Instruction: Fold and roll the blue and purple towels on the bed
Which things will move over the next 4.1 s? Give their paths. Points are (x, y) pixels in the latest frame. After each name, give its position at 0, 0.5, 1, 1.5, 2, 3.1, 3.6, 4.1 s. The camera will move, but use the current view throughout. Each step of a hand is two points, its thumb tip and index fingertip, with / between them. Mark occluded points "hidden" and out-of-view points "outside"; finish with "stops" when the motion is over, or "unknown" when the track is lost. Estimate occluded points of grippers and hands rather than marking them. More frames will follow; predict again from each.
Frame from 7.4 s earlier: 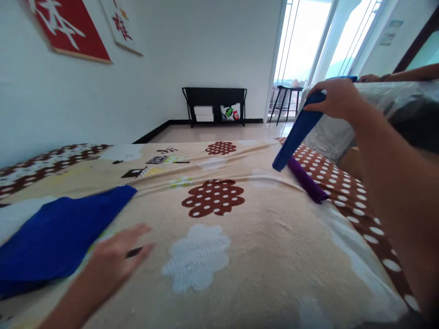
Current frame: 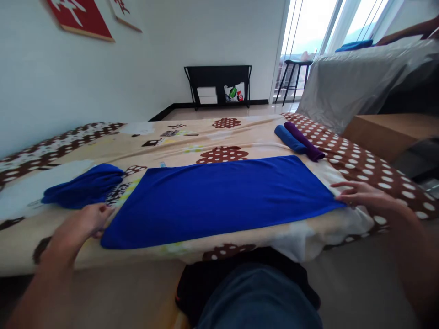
royal blue towel with tag: (226, 198) (232, 208) (227, 208) (227, 198) (227, 203) stops
right hand: (337, 195)/(331, 186) (284, 158)/(280, 156) (283, 151)/(284, 151) (274, 151)/(267, 147) (271, 160)/(270, 153) unknown

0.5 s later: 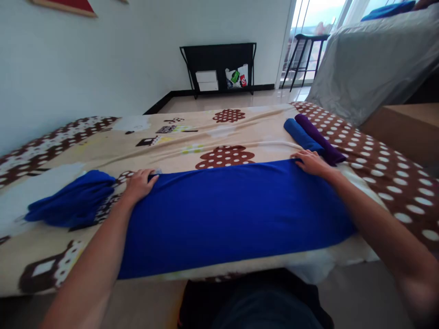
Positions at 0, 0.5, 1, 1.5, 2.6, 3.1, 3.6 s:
royal blue towel with tag: (237, 215) (231, 216) (231, 205) (231, 209) stops
left hand: (158, 177)/(155, 174) (142, 168)/(143, 169) (151, 166)/(154, 162) (156, 180)/(155, 171) unknown
right hand: (296, 163)/(292, 159) (295, 153)/(296, 153) (285, 154)/(276, 150) (280, 165)/(279, 155) unknown

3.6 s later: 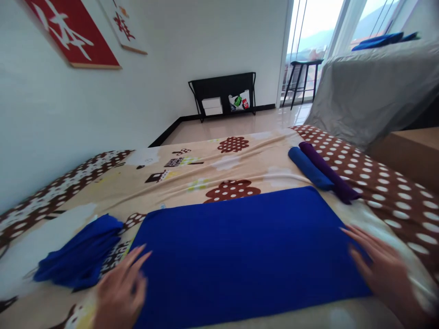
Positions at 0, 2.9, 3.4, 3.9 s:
left hand: (148, 271)/(155, 248) (168, 219)/(169, 208) (157, 231)/(156, 215) (143, 279)/(143, 252)
right hand: (346, 248)/(336, 226) (293, 199)/(289, 186) (309, 204)/(308, 188) (350, 279)/(344, 256)

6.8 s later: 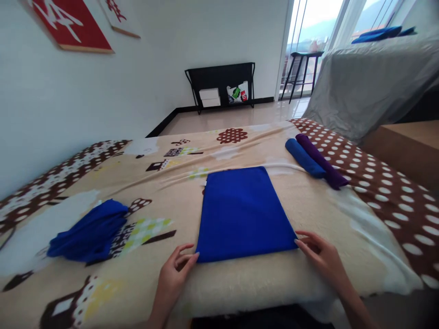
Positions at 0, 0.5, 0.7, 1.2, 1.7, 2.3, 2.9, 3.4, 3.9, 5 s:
royal blue towel with tag: (242, 211) (242, 215) (243, 214) (244, 218) (245, 227) stops
left hand: (197, 256)/(193, 249) (196, 264)/(192, 255) (198, 260)/(194, 253) (191, 274)/(189, 266) (191, 278)/(188, 270) (210, 265)/(210, 243) (213, 240)/(216, 221) (215, 205)/(217, 193) (219, 185)/(218, 176) (239, 265)/(249, 243)
right hand: (298, 243)/(296, 234) (300, 248)/(298, 234) (298, 243)/(296, 230) (305, 251)/(306, 233) (310, 258)/(306, 242) (281, 250)/(280, 227) (275, 229)/(272, 212) (263, 195)/(262, 183) (258, 181)/(259, 171) (262, 272)/(251, 251)

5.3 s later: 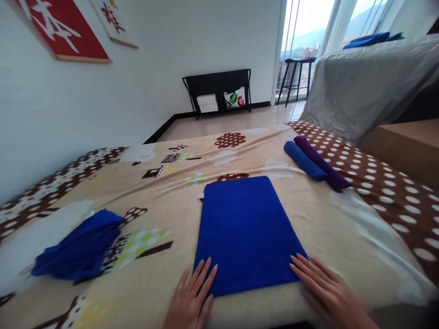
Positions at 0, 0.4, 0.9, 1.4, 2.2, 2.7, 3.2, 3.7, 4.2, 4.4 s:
left hand: (207, 294)/(218, 270) (188, 303)/(205, 285) (185, 305)/(197, 296) (192, 283)/(196, 274) (196, 282)/(197, 277) (191, 303)/(201, 288) (188, 295)/(194, 288) (227, 287)/(237, 272) (235, 284)/(241, 261) (205, 277)/(207, 255)
right hand: (304, 292)/(290, 269) (312, 277)/(299, 266) (322, 278)/(311, 272) (308, 259)/(305, 251) (310, 279)/(298, 267) (315, 278)/(304, 264) (318, 274)/(309, 266) (270, 281)/(256, 268) (265, 281)/(253, 257) (288, 266)/(284, 240)

